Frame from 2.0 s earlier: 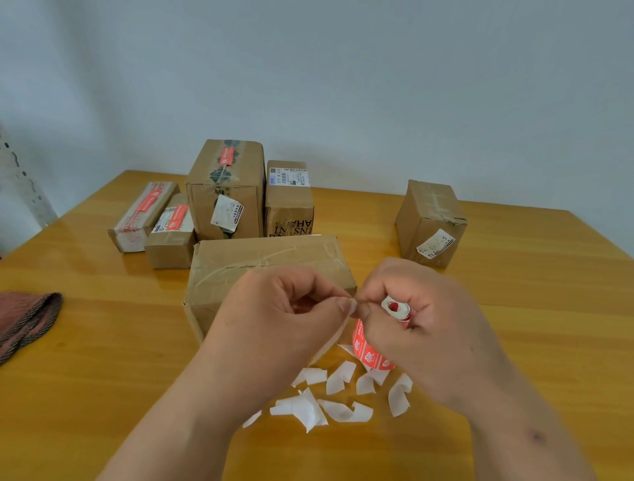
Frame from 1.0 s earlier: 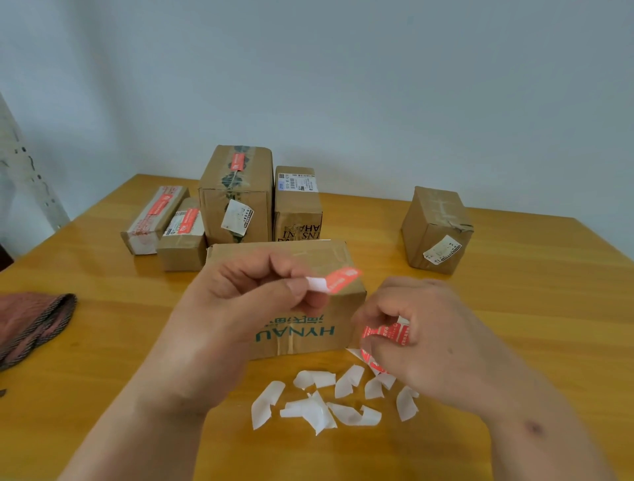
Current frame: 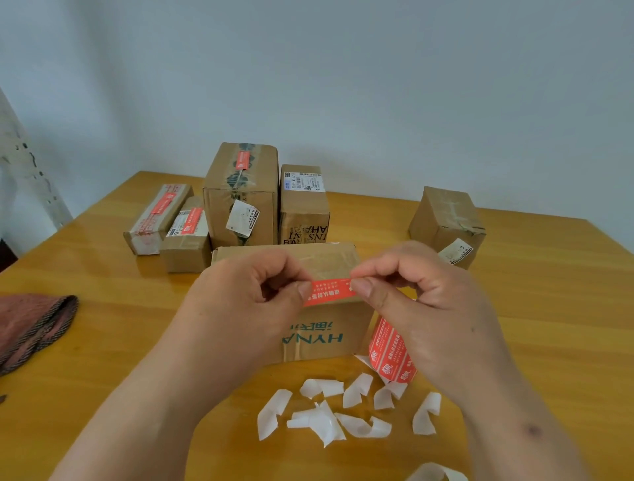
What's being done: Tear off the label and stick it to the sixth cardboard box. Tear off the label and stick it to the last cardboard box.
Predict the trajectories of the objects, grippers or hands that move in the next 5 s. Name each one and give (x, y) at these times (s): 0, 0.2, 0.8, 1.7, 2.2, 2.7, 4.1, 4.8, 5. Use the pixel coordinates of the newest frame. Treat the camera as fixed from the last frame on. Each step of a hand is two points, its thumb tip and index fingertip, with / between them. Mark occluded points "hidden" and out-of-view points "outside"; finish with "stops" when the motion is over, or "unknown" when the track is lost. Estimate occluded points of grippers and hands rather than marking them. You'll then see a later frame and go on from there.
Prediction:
HYNAUT cardboard box: (292, 304) (292, 304) (292, 304) (292, 304) (292, 304) (292, 304) (352, 175) (351, 212) (345, 200)
red label sticker: (328, 291) (312, 276) (291, 274) (294, 277) (297, 278) (290, 277) (387, 149) (352, 188) (345, 176)
left hand: (312, 281)/(319, 297) (294, 262)/(301, 276) (275, 251)/(279, 244) (276, 252)/(269, 237) (273, 250)/(260, 239) (285, 260)/(247, 236) (302, 187)/(286, 133) (340, 226)/(335, 193) (335, 220)/(331, 189)
right hand: (351, 279)/(345, 281) (329, 263)/(322, 259) (303, 248)/(297, 246) (306, 247)/(318, 232) (317, 240)/(320, 247) (308, 252)/(313, 241) (366, 199)/(418, 167) (355, 203)/(363, 197) (351, 213)/(351, 188)

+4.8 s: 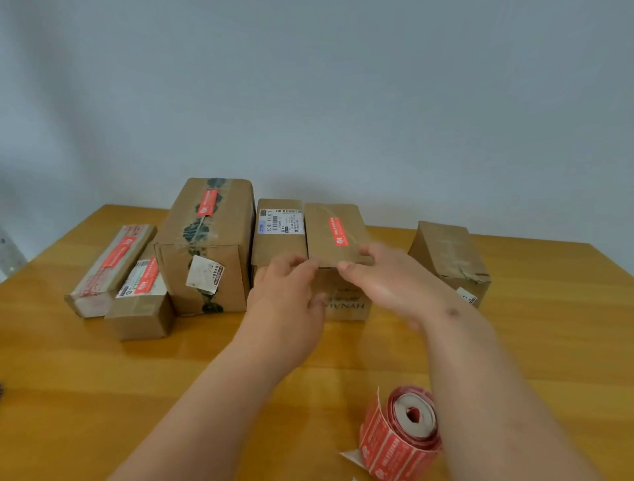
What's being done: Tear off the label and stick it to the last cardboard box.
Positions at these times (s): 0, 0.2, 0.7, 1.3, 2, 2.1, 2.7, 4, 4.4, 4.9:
HYNAUT cardboard box: (338, 260) (330, 244) stops
small cardboard box with white shipping label: (449, 264) (449, 264) (449, 264) (438, 272) (263, 397) (261, 397) (252, 408) stops
roll of red labels: (401, 434) (401, 434) (401, 434) (401, 434) (401, 434) (401, 434) (396, 419) (392, 414) (392, 421) (392, 425)
red label sticker: (338, 231) (330, 217) stops
left hand: (323, 286)/(317, 244) (317, 278)/(313, 239) (348, 296)/(353, 261) (356, 304)/(358, 268) (266, 359)/(252, 309) (278, 358)/(270, 303) (367, 403)/(398, 343) (387, 417)/(386, 433) (390, 413)/(384, 438) (386, 408)/(385, 462)
right hand: (340, 258)/(351, 245) (336, 269)/(336, 235) (422, 273)/(443, 259) (443, 269)/(476, 259) (301, 397)/(278, 329) (335, 381)/(314, 324) (384, 471)/(389, 382) (398, 434)/(395, 441) (384, 439)/(390, 451) (385, 443)/(402, 468)

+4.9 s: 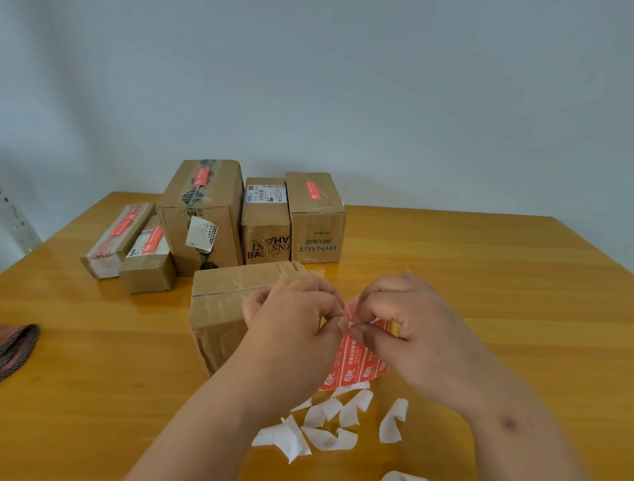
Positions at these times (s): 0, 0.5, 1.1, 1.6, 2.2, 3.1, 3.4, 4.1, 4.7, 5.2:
red label sticker: hidden hidden hidden hidden (332, 325) (337, 323) (340, 324) (337, 318) (334, 312) (320, 298)
left hand: (347, 306)/(344, 338) (352, 290)/(339, 328) (342, 302)/(328, 332) (368, 299)/(355, 315) (348, 293)/(342, 317) (345, 300)/(338, 319) (355, 296)/(346, 317) (343, 298)/(339, 317) (337, 299)/(332, 313) (321, 284)/(317, 297)
right hand: (345, 328)/(355, 339) (347, 322)/(346, 318) (343, 331)/(359, 339) (340, 328)/(367, 336) (336, 331)/(359, 332) (337, 338)/(359, 335) (335, 337)/(355, 330) (334, 335)/(339, 331) (339, 335)/(343, 335) (344, 338)/(351, 336)

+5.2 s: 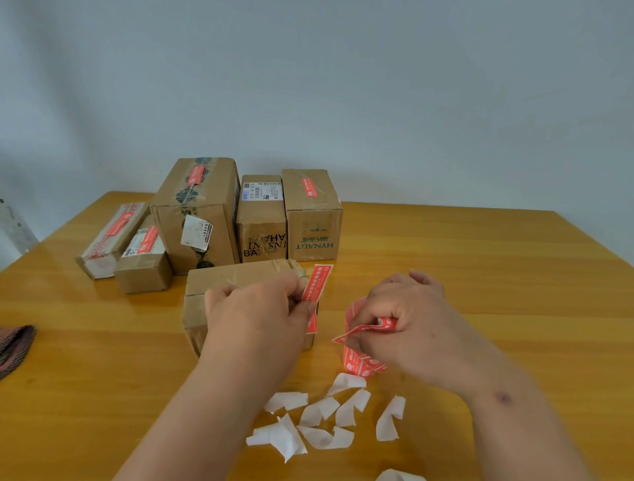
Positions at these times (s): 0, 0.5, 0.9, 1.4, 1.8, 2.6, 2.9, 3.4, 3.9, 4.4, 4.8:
roll of red labels: (369, 339) (360, 355) stops
red label sticker: (314, 297) (324, 306) (320, 307) (323, 301) (309, 302) (316, 303) (271, 273) (272, 267) (287, 306) (266, 312) (245, 280)
white backing paper strip: hidden hidden hidden hidden hidden hidden (328, 298) (316, 378) stops
left hand: (315, 282)/(311, 295) (337, 310)/(331, 315) (342, 282)/(335, 288) (344, 284)/(326, 284) (338, 286)/(344, 272) (325, 289)/(333, 301) (240, 239)/(261, 259) (234, 265)/(258, 275) (279, 312)/(286, 289) (274, 299)/(266, 313) (226, 267)/(247, 259)
right hand: (338, 336)/(346, 334) (335, 274)/(333, 268) (331, 279)/(333, 299) (336, 285)/(337, 304) (336, 297)/(333, 315) (323, 303)/(324, 324) (343, 315)/(355, 335) (323, 320)/(321, 335) (299, 290)/(293, 280) (278, 303)/(269, 294) (264, 258)/(247, 253)

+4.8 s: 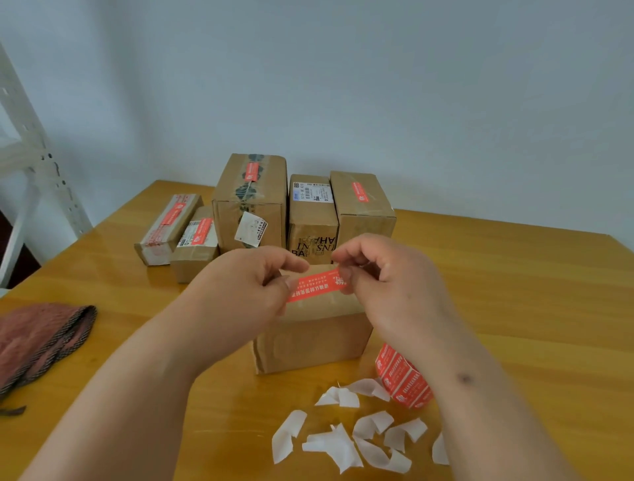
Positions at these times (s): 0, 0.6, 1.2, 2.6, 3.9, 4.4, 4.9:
small cardboard box with white shipping label: (311, 320) (311, 320) (311, 320) (306, 312) (310, 318) (309, 319) (300, 283)
red label sticker: (316, 285) (307, 284) (307, 289) (306, 284) (312, 294) (307, 294) (296, 324)
left hand: (299, 270)/(318, 263) (295, 270)/(291, 268) (295, 271)/(288, 275) (286, 259)/(280, 262) (277, 269)/(274, 248) (270, 275)/(265, 243) (232, 244)/(239, 272)
right hand: (336, 265)/(322, 258) (328, 263)/(311, 260) (326, 271)/(312, 265) (319, 252)/(335, 234) (343, 258)/(340, 257) (334, 268)/(336, 257) (356, 238)/(354, 264)

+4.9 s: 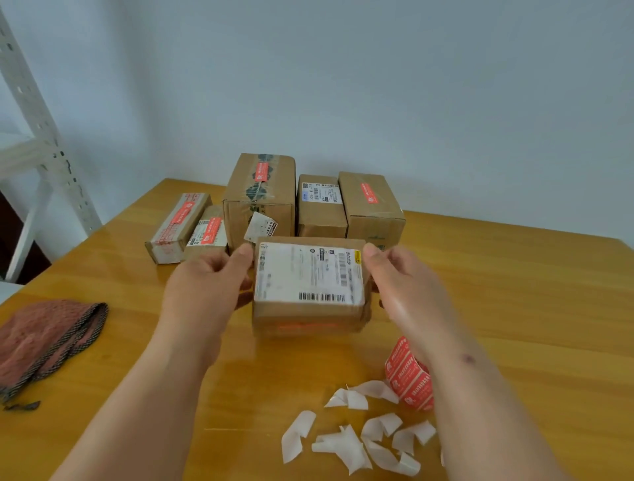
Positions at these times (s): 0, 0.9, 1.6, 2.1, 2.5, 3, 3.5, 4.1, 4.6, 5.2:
small cardboard box with white shipping label: (311, 285) (304, 302) (312, 304) stops
roll of red labels: (416, 373) (416, 373) (422, 371) (426, 365) (426, 369) (426, 372) (431, 373) (432, 359) (433, 365) (431, 365)
left hand: (245, 245)/(250, 273) (265, 276)/(255, 255) (395, 349)/(415, 306) (421, 346)/(417, 366) (425, 350)/(424, 372) (418, 352)/(421, 379) (423, 341)/(424, 374) (429, 350)/(422, 378) (432, 354)/(425, 378) (429, 344)/(422, 371)
right hand: (368, 241)/(365, 267) (397, 283)/(392, 270) (406, 372)/(413, 364) (419, 356)/(416, 355) (415, 368)/(419, 370) (417, 376)/(433, 391) (418, 380)/(413, 350) (418, 373)/(439, 381) (413, 376)/(428, 363) (418, 377)/(420, 378)

